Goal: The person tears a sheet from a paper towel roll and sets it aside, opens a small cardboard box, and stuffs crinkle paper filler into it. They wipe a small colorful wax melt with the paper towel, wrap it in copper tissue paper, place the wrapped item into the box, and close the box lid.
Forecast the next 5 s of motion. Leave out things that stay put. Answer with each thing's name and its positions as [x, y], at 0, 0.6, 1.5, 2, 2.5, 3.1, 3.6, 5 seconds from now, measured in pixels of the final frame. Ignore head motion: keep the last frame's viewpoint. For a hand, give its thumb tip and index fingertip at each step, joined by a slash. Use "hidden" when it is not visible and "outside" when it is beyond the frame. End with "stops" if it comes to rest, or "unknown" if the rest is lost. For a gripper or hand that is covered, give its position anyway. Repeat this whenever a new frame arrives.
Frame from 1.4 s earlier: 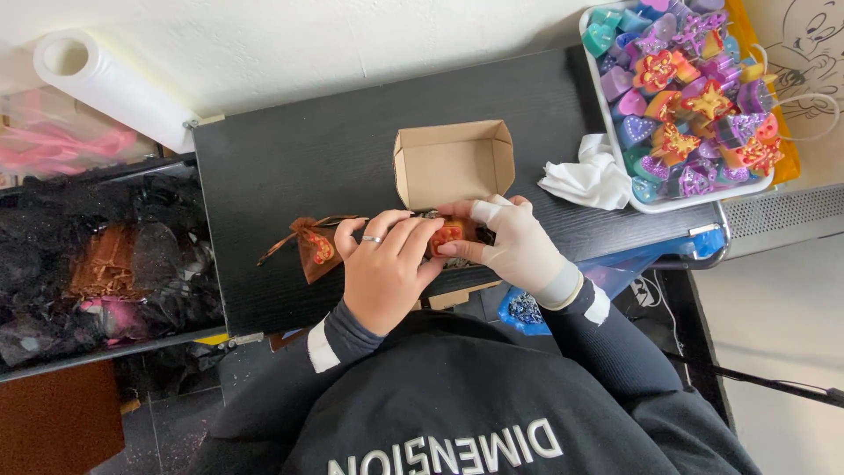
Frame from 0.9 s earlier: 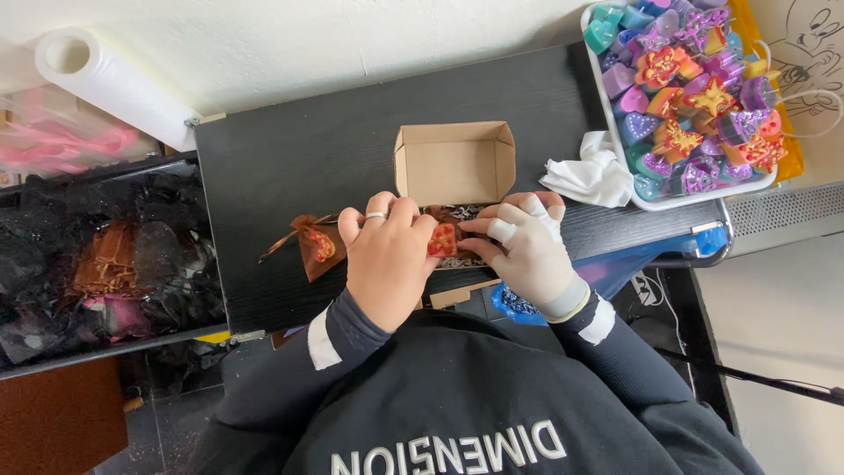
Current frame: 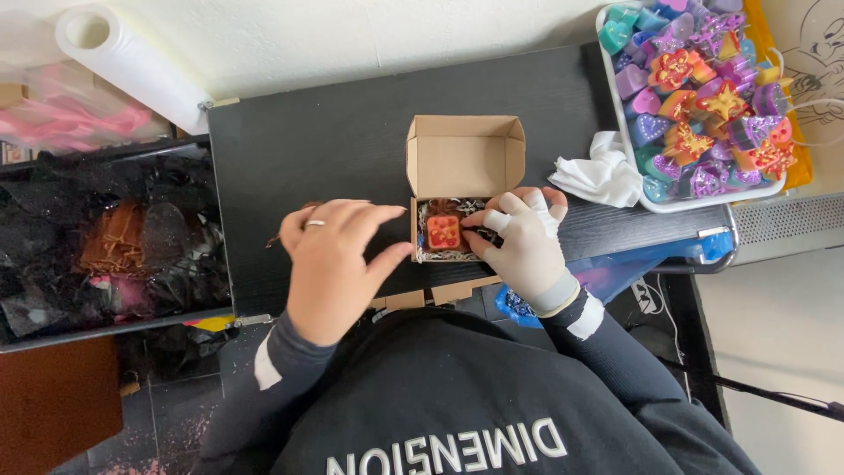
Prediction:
orange wax melt in copper pouch: [333, 234] [335, 233] [476, 239] [474, 239] [468, 239] [473, 237] [495, 211] [483, 241]
left hand: [407, 249]/[394, 214] [324, 217]/[318, 217] [474, 233]/[450, 187] [472, 268]/[451, 210] [463, 266]/[443, 209] [472, 256]/[447, 193] [503, 232]/[501, 182] [483, 241]/[472, 234]
right hand: [468, 237]/[471, 225] [498, 222]/[487, 215] [489, 250]/[494, 202] [485, 257]/[491, 212] [500, 258]/[508, 252] [480, 265]/[484, 220] [512, 241]/[512, 199] [496, 248]/[490, 232]

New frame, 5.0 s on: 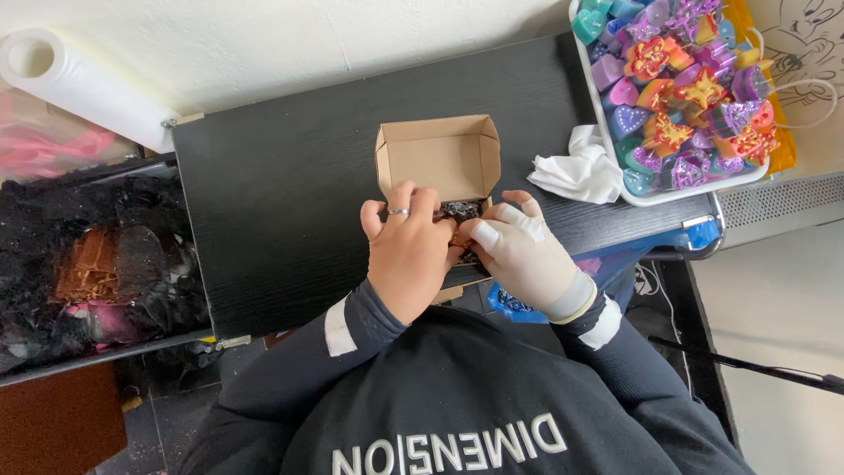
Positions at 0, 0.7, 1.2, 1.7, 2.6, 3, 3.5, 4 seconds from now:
small brown cardboard box: [440, 191] [440, 191] [440, 191] [442, 198] [454, 233] [443, 248] [445, 237] [439, 254]
left hand: [460, 240]/[449, 234] [427, 258]/[422, 224] [426, 256]/[430, 225] [436, 287]/[363, 186] [435, 277]/[413, 212] [419, 264]/[398, 198] [428, 270]/[405, 201] [416, 279]/[407, 216]
right hand: [474, 246]/[465, 232] [464, 259]/[462, 230] [466, 254]/[468, 233] [521, 197]/[519, 142] [499, 235]/[487, 193] [507, 276]/[490, 196] [463, 294]/[499, 183] [466, 302]/[467, 227]

